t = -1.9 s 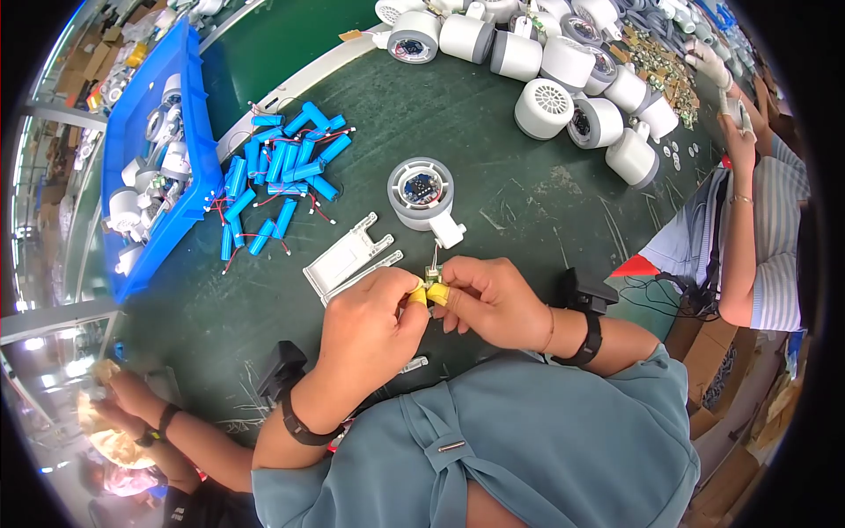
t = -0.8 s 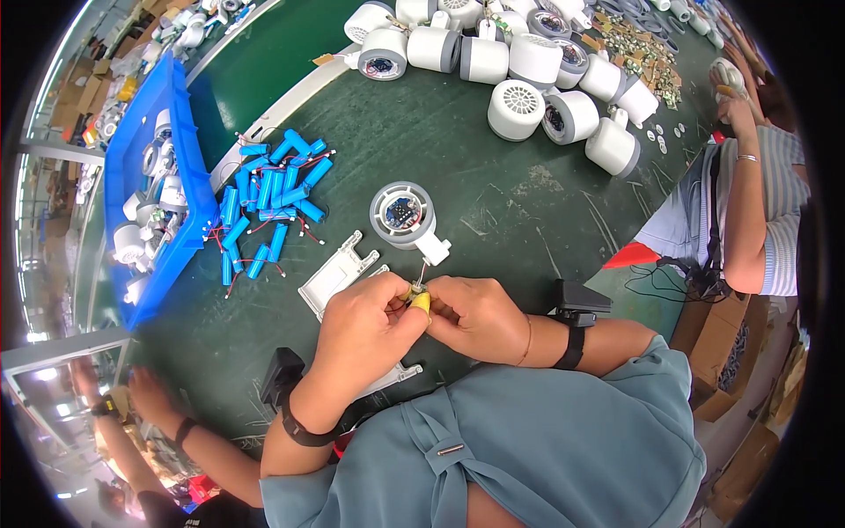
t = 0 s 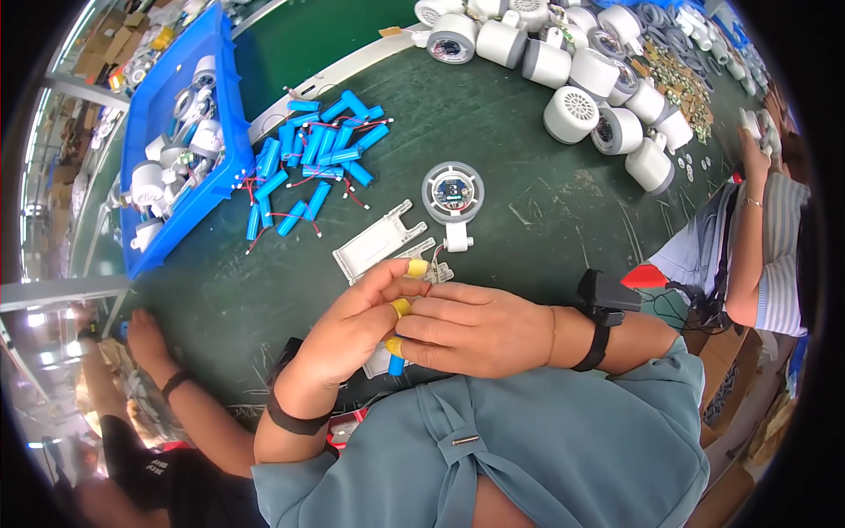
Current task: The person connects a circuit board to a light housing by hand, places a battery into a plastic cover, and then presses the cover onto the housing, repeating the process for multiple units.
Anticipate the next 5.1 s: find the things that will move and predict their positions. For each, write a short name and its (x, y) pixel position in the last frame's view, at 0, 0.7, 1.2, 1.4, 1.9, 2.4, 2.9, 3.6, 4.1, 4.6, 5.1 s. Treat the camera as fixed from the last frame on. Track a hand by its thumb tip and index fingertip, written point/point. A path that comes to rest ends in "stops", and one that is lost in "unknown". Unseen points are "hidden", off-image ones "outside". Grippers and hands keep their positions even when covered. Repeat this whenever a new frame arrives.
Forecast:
white and grey round housing with wired circuit board: (453, 193) (455, 177) (458, 190) (458, 190) (447, 194) (199, 322) (157, 340) stops
white and grey round housing with wired circuit board: (452, 40) (452, 40) (452, 40) (452, 40) (452, 40) (452, 40) (452, 63) (453, 102) (440, 153) stops
blue battery with wire lead: (397, 363) (380, 237) (370, 252) (365, 255) (255, 313) (183, 355) (182, 373) stops
blue battery with wire lead: hidden hidden hidden hidden hidden hidden hidden (308, 216) (352, 277) hidden hidden
blue battery with wire lead: hidden hidden hidden hidden hidden hidden hidden (286, 229) (273, 289) stops
white plastic cover: (376, 244) (373, 248) (371, 253) (366, 253) (386, 218) (183, 346) (182, 367) stops
left hand: (400, 308)/(422, 264) (341, 288)/(330, 248) (347, 289)/(336, 249) (345, 287)/(334, 245) (414, 262)/(417, 242) (166, 349)/(164, 343) (224, 317)/(214, 302) (252, 241)/(247, 226) (352, 247)/(358, 232) (386, 249)/(392, 230) (387, 250)/(393, 232)
right hand: (427, 351)/(401, 342) (420, 239)/(394, 225) (404, 250)/(387, 243) (402, 246)/(379, 236) (524, 168)/(511, 138) (499, 176)/(486, 149) (394, 41)/(398, 43) (470, 168)/(458, 173) (429, 228)/(418, 239) (431, 236)/(424, 251) (430, 240)/(419, 246)

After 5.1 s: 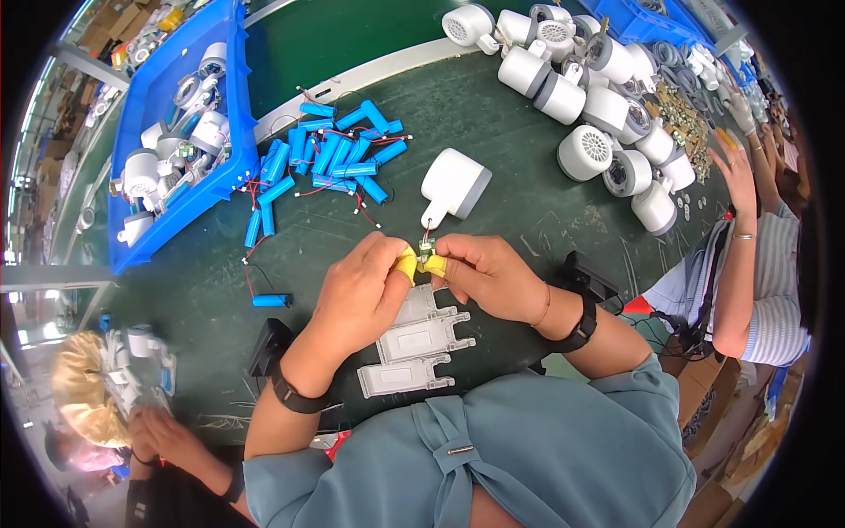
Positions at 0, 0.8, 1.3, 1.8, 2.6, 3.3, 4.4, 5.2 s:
white and grey round housing with wired circuit board: (457, 183) (453, 185) (459, 179) (461, 175) (460, 174) (455, 183) (426, 234) (140, 336)
white and grey round housing with wired circuit board: (584, 153) (584, 153) (584, 153) (584, 153) (584, 153) (584, 153) (584, 153) (447, 215)
blue battery with wire lead: hidden hidden hidden (367, 271) (364, 243) (378, 294) (354, 309) (225, 361)
white plastic cover: (416, 306) (416, 306) (416, 306) (416, 306) (416, 306) (379, 316) (381, 299) (223, 358)
left hand: (395, 270)/(404, 253) (397, 267)/(403, 257) (409, 275)/(418, 256) (403, 263)/(410, 243) (357, 267)/(364, 221) (352, 342)/(345, 305) (350, 267)/(336, 205) (189, 305)/(179, 293)
right hand: (440, 264)/(427, 269) (442, 266)/(431, 271) (441, 260)/(438, 258) (432, 263)/(435, 257) (430, 265)/(439, 247) (402, 299)/(385, 283) (405, 377)/(397, 367) (466, 238)/(447, 205)

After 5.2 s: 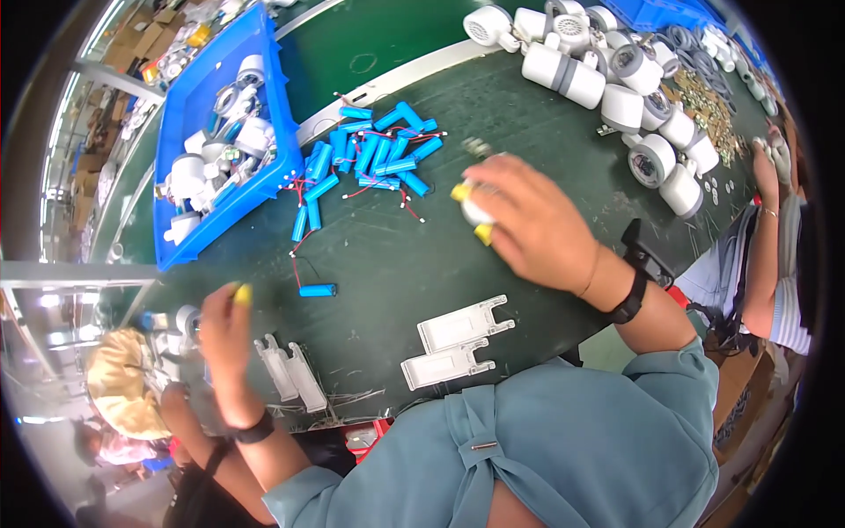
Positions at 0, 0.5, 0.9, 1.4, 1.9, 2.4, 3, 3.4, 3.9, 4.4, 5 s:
white and grey round housing with wired circuit board: (481, 206) (430, 246) (438, 246) (420, 258) (405, 199) (390, 228) (406, 226) (400, 226) (406, 218) (410, 214) (414, 212)
blue battery with wire lead: (268, 350) (219, 370) (219, 370) (219, 370) (219, 370) (219, 370) hidden hidden hidden hidden hidden
blue battery with wire lead: (317, 290) (328, 320) (338, 338) (346, 335) (370, 331) (373, 326) (376, 319) (368, 319) (374, 318) (392, 312) (394, 300)
blue battery with wire lead: (314, 214) (321, 210) (327, 237) stops
white plastic cover: (267, 344) (216, 365) (216, 365) (216, 365) (216, 365) (216, 365) hidden hidden hidden hidden hidden
left hand: (233, 301)/(224, 290) (321, 284)/(318, 267) (327, 307)/(329, 290) (337, 312)/(344, 297) (362, 304)/(373, 283) (398, 305)/(396, 291) (397, 313)/(392, 295) (395, 309)/(380, 278) (401, 301)/(380, 271) (410, 301)/(388, 270) (407, 288)/(378, 249)
right hand: (500, 227)/(479, 195) (485, 190)/(456, 177) (506, 219)/(500, 209) (501, 278)/(484, 284) (471, 190)/(453, 197) (430, 294)/(421, 304) (421, 296)/(416, 305) (426, 292)/(417, 305) (428, 290)/(424, 298) (435, 282)/(429, 281) (426, 287)/(432, 277)

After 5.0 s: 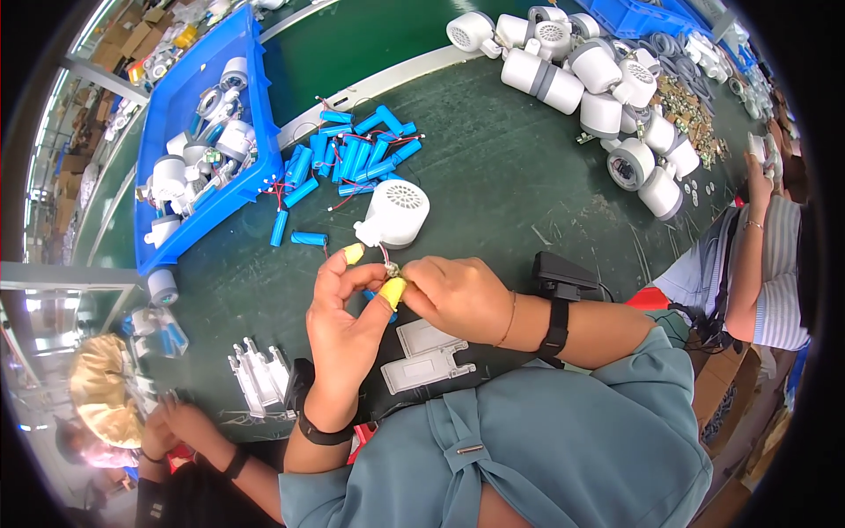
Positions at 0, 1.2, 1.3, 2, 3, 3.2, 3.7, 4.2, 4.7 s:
white and grey round housing with wired circuit board: (395, 214) (443, 177) (445, 178) (467, 219) (187, 342) (159, 326) (175, 326) stops
white and grey round housing with wired circuit board: (523, 71) (523, 71) (523, 71) (523, 71) (526, 73) (514, 75) (461, 105) (456, 209) (454, 212)
blue battery with wire lead: (375, 301) (429, 263) (428, 266) (422, 333) (199, 361) (177, 361) (207, 377) stops
white plastic cover: (428, 338) (428, 338) (428, 338) (418, 336) (170, 367) (175, 359) (206, 372) stops
left hand: (387, 290)/(358, 251) (380, 323)/(377, 291) (381, 330)/(379, 296) (398, 362)/(398, 326) (147, 350)/(154, 346) (145, 345)/(143, 343) (325, 288)/(335, 274) (372, 301)/(384, 287) (397, 298)/(408, 285)
right hand: (407, 289)/(413, 280) (464, 265)/(434, 251) (461, 263)/(433, 250) (457, 339)/(446, 329) (488, 42)/(497, 30) (489, 41)/(499, 38) (498, 145)/(505, 158) (445, 278)/(431, 285) (439, 287)/(427, 294)

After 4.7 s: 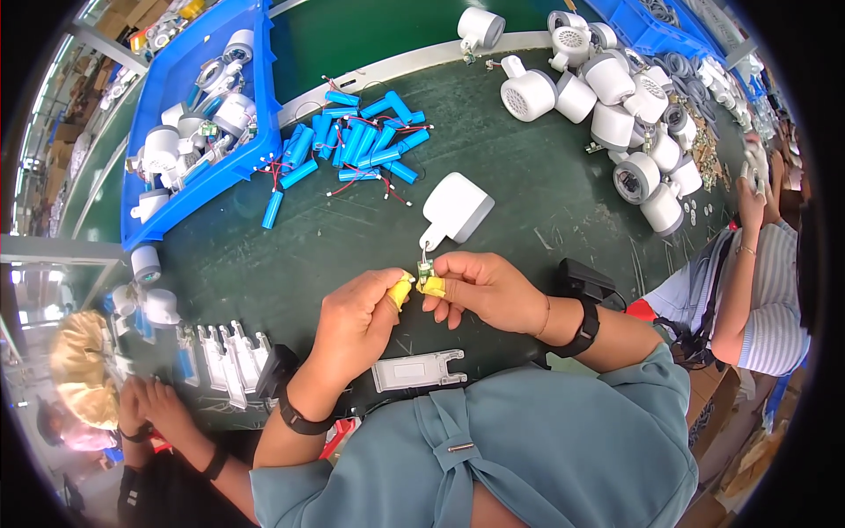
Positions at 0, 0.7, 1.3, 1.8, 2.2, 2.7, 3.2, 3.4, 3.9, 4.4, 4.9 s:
white and grey round housing with wired circuit board: (458, 207) (457, 210) (471, 209) (479, 210) (484, 209) (490, 212) (504, 219) (472, 223) (441, 253) (455, 248) (461, 259)
blue battery with wire lead: hidden (369, 291) hidden hidden hidden hidden (427, 290) (388, 305) (388, 369) (392, 371) (258, 358)
white plastic cover: (416, 371) (416, 371) (416, 371) (416, 371) (416, 371) (416, 371) (416, 371) (416, 371) (400, 358) (414, 357) (370, 352)
left hand: (392, 291)/(404, 279) (416, 306)/(414, 288) (418, 301)/(417, 284) (408, 295)/(404, 285) (404, 295)/(404, 283) (403, 295)/(403, 285) (374, 397)/(372, 346) (377, 390)/(368, 338) (389, 376)/(372, 316) (394, 377)/(382, 324) (463, 360)/(473, 321)
right hand: (436, 283)/(423, 289) (438, 288)/(433, 291) (430, 299)/(443, 291) (412, 306)/(428, 291) (415, 302)/(428, 289) (412, 303)/(425, 290) (398, 323)/(392, 296) (395, 309)/(387, 288) (437, 356)/(426, 351) (477, 268)/(472, 201) (483, 284)/(477, 215)

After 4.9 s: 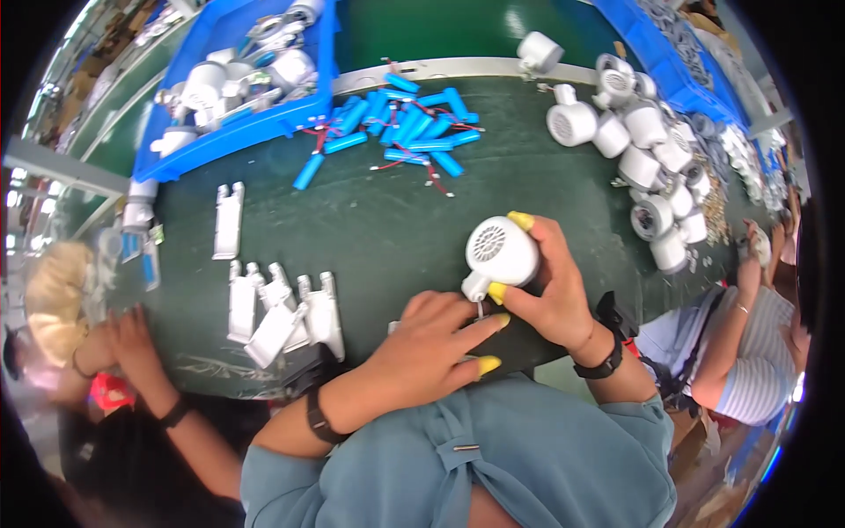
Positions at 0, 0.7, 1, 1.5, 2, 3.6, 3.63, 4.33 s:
white and grey round housing with wired circuit board: (503, 252) (158, 246) (169, 218) stops
white and grey round housing with wired circuit board: (572, 123) (572, 123) (572, 123) (572, 123) (572, 123) (589, 156) (585, 156) (544, 188)
blue battery with wire lead: (292, 316) (170, 278) (184, 246) stops
blue battery with wire lead: (308, 172) (308, 172) (308, 172) (308, 172) (308, 172) (324, 277) (321, 282) hidden
white plastic cover: (399, 327) (171, 278) (189, 241) stops
white plastic cover: (275, 334) (275, 334) (275, 334) (281, 353) (414, 260) (431, 247) stops
white plastic cover: (279, 293) (279, 293) (279, 293) (302, 313) (429, 292) (434, 285) stops
white plastic cover: (322, 314) (322, 314) (322, 314) (340, 337) (434, 330) (438, 322) stops
left hand: (473, 357)/(492, 319) (160, 264)/(155, 259) (252, 327)/(241, 296) (287, 374)/(266, 337) (377, 288)/(388, 254) (317, 283)/(315, 250) (323, 278)/(321, 244) (338, 280)/(347, 262)
right hand: (504, 286)/(513, 219) (468, 301)/(449, 276) (445, 317)/(422, 297) (349, 307)/(322, 302) (470, 340)/(454, 306) (548, 181)/(537, 176) (547, 178)/(537, 177) (521, 249)/(502, 230)

